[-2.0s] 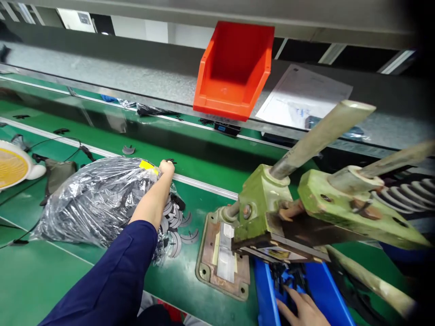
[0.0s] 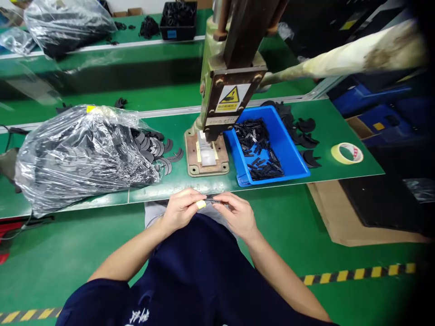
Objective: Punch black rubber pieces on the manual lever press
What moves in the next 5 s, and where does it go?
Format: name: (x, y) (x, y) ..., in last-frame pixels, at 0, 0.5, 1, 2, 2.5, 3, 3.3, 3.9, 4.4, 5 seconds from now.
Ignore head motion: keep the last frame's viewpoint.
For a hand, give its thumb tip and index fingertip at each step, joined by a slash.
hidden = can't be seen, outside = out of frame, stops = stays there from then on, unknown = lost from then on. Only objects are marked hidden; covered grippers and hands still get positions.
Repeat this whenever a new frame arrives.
tape-wrapped press lever: (343, 58) (343, 58) (343, 58) outside (299, 114) (274, 132) (275, 132) (277, 132) stops
thin black strip: (211, 198) (207, 204) (206, 194) (206, 145) (206, 145) hidden hidden hidden hidden hidden
black rubber crescent: hidden hidden hidden hidden hidden (164, 158) (169, 161) (187, 171) (191, 173) (203, 134)
left hand: (203, 204)/(209, 199) (199, 206)/(204, 201) (198, 197)/(203, 194) (199, 148)/(203, 150) (194, 152)/(204, 149) (159, 163)/(164, 160) (163, 166)/(169, 160) (172, 175)/(182, 171) (175, 180)/(188, 173) (197, 153)/(187, 148)
right hand: (213, 205)/(211, 200) (209, 208)/(206, 204) (208, 197)/(204, 195) unknown

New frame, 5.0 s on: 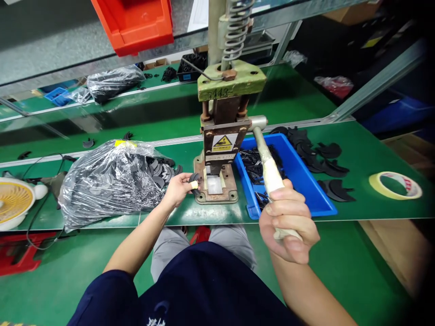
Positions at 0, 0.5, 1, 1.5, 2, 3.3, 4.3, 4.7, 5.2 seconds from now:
black rubber crescent: (195, 179) (207, 169) (208, 169) (211, 173) (210, 173) (201, 178) (210, 174) (211, 174) (213, 172)
black rubber crescent: hidden hidden hidden hidden hidden (191, 224) (207, 181) stops
left hand: (202, 183)/(194, 176) (210, 173)/(201, 170) (211, 172)/(203, 170) (209, 175)/(205, 171) (208, 175)/(205, 169) (185, 228)/(192, 222) (206, 175)/(202, 173) (208, 177)/(206, 171) (209, 175)/(212, 170)

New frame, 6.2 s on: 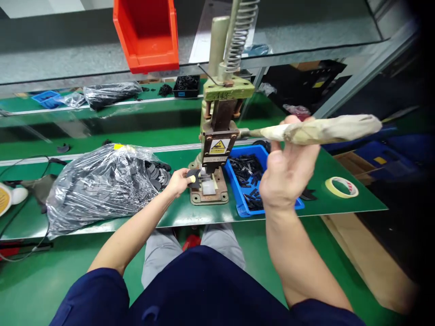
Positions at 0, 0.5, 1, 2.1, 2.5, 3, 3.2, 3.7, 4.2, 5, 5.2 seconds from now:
black rubber crescent: (193, 174) (185, 215) (187, 227) (196, 219) (191, 220) (189, 217) (191, 222) (187, 222) (185, 207) (188, 206) (189, 206)
black rubber crescent: (194, 179) (195, 213) (198, 225) (200, 223) (199, 223) (196, 217) (200, 219) (197, 222) (191, 206) stops
left hand: (201, 179)/(195, 174) (192, 214)/(197, 210) (195, 223)/(201, 223) (199, 224)/(194, 224) (197, 223)/(193, 224) (194, 225)/(195, 227) (195, 230)/(198, 228) (194, 223)/(194, 224) (187, 209)/(186, 216) (193, 208)/(187, 212) (194, 208)/(188, 211)
right hand: (272, 159)/(299, 127) (195, 218)/(196, 219) (195, 231)/(195, 232) (199, 229)/(196, 232) (194, 230)/(194, 233) (196, 227)/(196, 233) (199, 227)/(198, 237) (193, 226)/(195, 234) (193, 217)/(192, 225) (195, 215)/(192, 222) (194, 215)/(191, 220)

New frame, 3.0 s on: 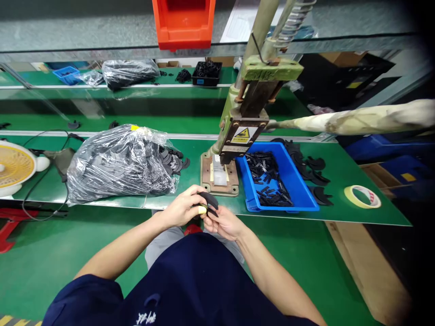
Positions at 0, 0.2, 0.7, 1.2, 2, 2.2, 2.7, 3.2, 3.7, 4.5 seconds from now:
black rubber crescent: (210, 198) (213, 200) (209, 201) (203, 189) (204, 188) (205, 188) (211, 195) (215, 197) (210, 188) (205, 184)
black rubber crescent: (209, 203) (213, 205) (209, 208) (204, 193) (204, 192) (204, 192) (211, 202) (214, 206) (210, 194) (205, 188)
left hand: (207, 210)/(208, 212) (209, 214)/(211, 213) (206, 208)/(205, 210) (200, 195)/(198, 201) (206, 195)/(199, 198) (207, 195)/(199, 198) (208, 204)/(206, 207) (214, 207)/(209, 207) (207, 198)/(199, 193) (204, 192)/(199, 190)
right hand: (208, 212)/(207, 219) (212, 213)/(209, 222) (206, 211)/(205, 220) (205, 203)/(203, 211) (207, 201)/(203, 208) (206, 202)/(202, 207) (209, 207)/(204, 213) (211, 210)/(208, 218) (219, 191)/(208, 196) (210, 187)/(208, 189)

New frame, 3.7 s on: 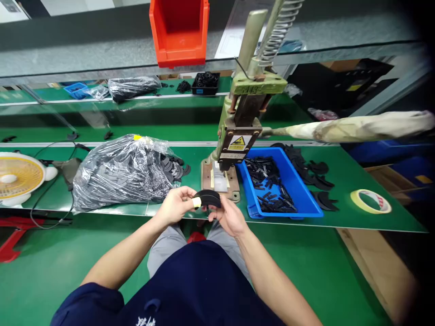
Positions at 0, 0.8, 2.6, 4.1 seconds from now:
black rubber crescent: (209, 195) (203, 189) (172, 119) (143, 132)
black rubber crescent: (209, 200) (203, 194) (174, 123) hidden
left hand: (205, 204)/(198, 200) (202, 198)/(198, 196) (167, 127)/(171, 126) (169, 128)/(167, 126)
right hand: (218, 197)/(207, 202) (208, 194)/(207, 195) unknown

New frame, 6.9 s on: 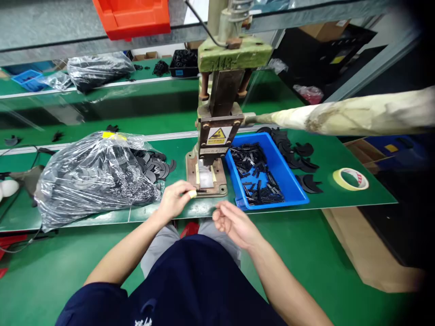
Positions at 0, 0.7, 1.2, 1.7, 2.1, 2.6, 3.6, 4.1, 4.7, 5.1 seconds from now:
tape-wrapped press lever: (343, 116) (292, 146) (264, 163) (259, 167) (259, 166) (259, 167) stops
thin black strip: (200, 192) (205, 167) (203, 170) hidden hidden hidden hidden hidden hidden hidden
black rubber crescent: hidden hidden hidden hidden (169, 166) (163, 161) (195, 172) (196, 172) (194, 173) (196, 168)
left hand: (196, 191)/(197, 193) (199, 171)/(203, 173) (199, 174)/(204, 173) (167, 173)/(164, 171) (168, 172)/(166, 169) (159, 164)/(160, 161) (201, 169)/(195, 166) (199, 170)/(196, 168) (201, 167)/(195, 166) (197, 172)/(195, 167)

